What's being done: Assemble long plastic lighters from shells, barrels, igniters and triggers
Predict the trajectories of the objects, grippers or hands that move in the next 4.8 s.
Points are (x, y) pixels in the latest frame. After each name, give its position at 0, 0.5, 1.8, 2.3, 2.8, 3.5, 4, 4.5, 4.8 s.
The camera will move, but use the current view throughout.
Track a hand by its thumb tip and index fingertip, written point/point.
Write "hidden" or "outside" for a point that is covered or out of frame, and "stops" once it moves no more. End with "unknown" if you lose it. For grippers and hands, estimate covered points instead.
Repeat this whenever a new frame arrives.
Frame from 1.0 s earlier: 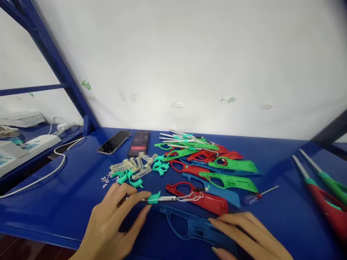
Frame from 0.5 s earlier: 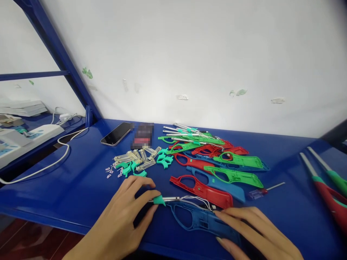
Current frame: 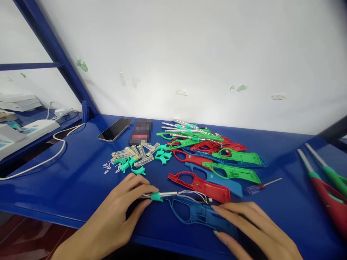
metal lighter barrel with teal collar and white wires: (156, 196) (146, 197) (148, 192) (148, 192) (146, 192) (150, 194) (154, 189) (149, 194) (149, 193)
dark blue lighter shell half: (200, 214) (199, 215) (200, 214) (200, 215) (198, 213) (205, 213) (206, 212) (203, 213) (203, 213)
left hand: (147, 196)/(160, 192) (140, 196)/(152, 190) (161, 196)/(173, 196) (159, 197)/(172, 197) (160, 196)/(170, 197) (170, 204)/(178, 197) (181, 193)/(183, 199) (179, 195)/(182, 199) (179, 194)/(179, 199)
right hand: (223, 230)/(215, 212) (224, 229)/(218, 205) (220, 228)/(216, 212) (209, 211)/(201, 196) (199, 199)/(197, 201) (202, 203)/(199, 204) (204, 204)/(201, 210) (202, 205)/(197, 205) (201, 206)/(194, 202)

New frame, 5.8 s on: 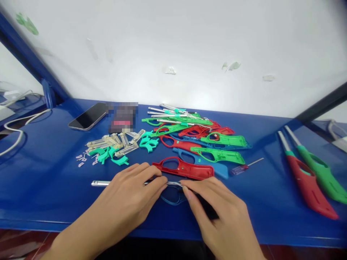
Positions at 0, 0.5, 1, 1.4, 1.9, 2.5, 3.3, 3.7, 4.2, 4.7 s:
dark blue lighter shell half: (190, 196) (187, 193) (186, 194) (184, 196) (184, 197) (184, 199) (182, 199) (183, 198) (185, 199) (187, 200)
teal plastic trigger: hidden hidden hidden hidden hidden (148, 137) (163, 181) (169, 190) (173, 192) (178, 199)
left hand: (163, 184)/(168, 186) (151, 186)/(157, 183) (144, 181)/(156, 189) (144, 185)/(156, 192) (133, 146)/(139, 147) (142, 144)/(139, 147) (152, 179)/(163, 173) (148, 185)/(169, 187) (150, 188)/(175, 189) (162, 195)/(179, 200)
right hand: (188, 189)/(180, 187) (194, 188)/(187, 185) (190, 198)/(187, 199) (190, 199)/(186, 200) unknown

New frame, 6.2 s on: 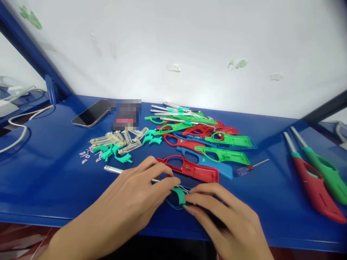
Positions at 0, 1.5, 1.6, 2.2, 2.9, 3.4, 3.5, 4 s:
left hand: (162, 191)/(178, 189) (163, 185)/(170, 191) (165, 185)/(171, 190) (163, 185)/(171, 191) (165, 186)/(171, 194) (153, 188)/(170, 191) (153, 188)/(171, 190) (163, 189)/(173, 193)
right hand: (191, 205)/(184, 201) (188, 203)/(184, 191) (188, 203)/(184, 191) (188, 204)/(183, 193) (188, 204)/(182, 185) (206, 201)/(199, 195) (204, 206)/(197, 198) (207, 204)/(199, 205)

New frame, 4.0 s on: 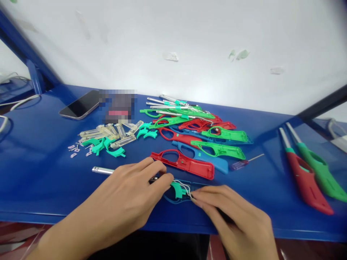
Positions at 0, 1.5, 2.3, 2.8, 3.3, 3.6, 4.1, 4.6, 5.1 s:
metal lighter barrel with teal collar and white wires: (130, 176) (127, 178) (129, 175) (127, 176) (128, 176) (128, 176) (128, 176) (127, 176) (123, 180)
teal plastic trigger: (178, 190) (175, 192) (175, 189) (175, 191) (175, 191) (175, 190) (174, 191) (174, 191) (171, 189)
left hand: (157, 184)/(167, 188) (148, 181)/(167, 188) (148, 182)/(165, 188) (149, 184)/(166, 189) (151, 183)/(165, 188) (151, 182)/(166, 188) (146, 180)/(166, 188) (140, 183)/(165, 188) (140, 181)/(163, 189)
right hand: (202, 199)/(194, 200) (194, 198)/(190, 193) (195, 197)/(184, 188) (195, 199)/(184, 192) (193, 199)/(183, 188) (193, 199)/(182, 186) (194, 197)/(182, 189) (190, 201)/(182, 190) (181, 182)/(179, 192)

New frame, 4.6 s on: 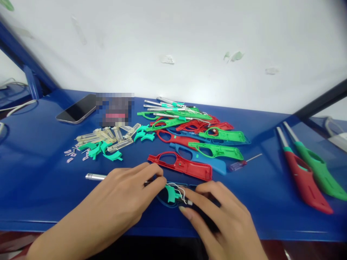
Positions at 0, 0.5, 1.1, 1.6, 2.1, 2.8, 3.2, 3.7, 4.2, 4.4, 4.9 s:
metal lighter barrel with teal collar and white wires: (124, 180) (120, 184) (119, 183) (120, 182) (120, 183) (119, 182) (119, 182) (117, 182) (119, 182) stops
left hand: (138, 186)/(163, 191) (138, 184)/(162, 192) (135, 188)/(161, 191) (134, 188)/(161, 193) (135, 189)/(161, 191) (131, 194)/(158, 198) (136, 191)/(160, 192) (134, 189)/(160, 191) (138, 189)/(160, 191) (141, 187)/(161, 190) (162, 185)/(159, 193)
right hand: (188, 203)/(181, 193) (179, 184)/(178, 194) (182, 180)/(183, 193) (182, 179)/(181, 191) (182, 181)/(181, 192) (181, 189)/(180, 200) (180, 187)/(178, 201) (179, 186)/(178, 187) (187, 197)/(184, 202) (186, 198)/(184, 201) (187, 196)/(188, 202)

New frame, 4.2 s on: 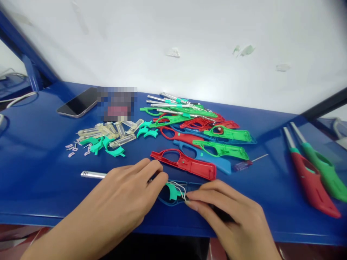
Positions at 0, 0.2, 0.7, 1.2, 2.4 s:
left hand: (140, 186)/(163, 188) (144, 184)/(164, 188) (167, 183)/(162, 191) (161, 179)/(163, 187) (170, 179)/(165, 187)

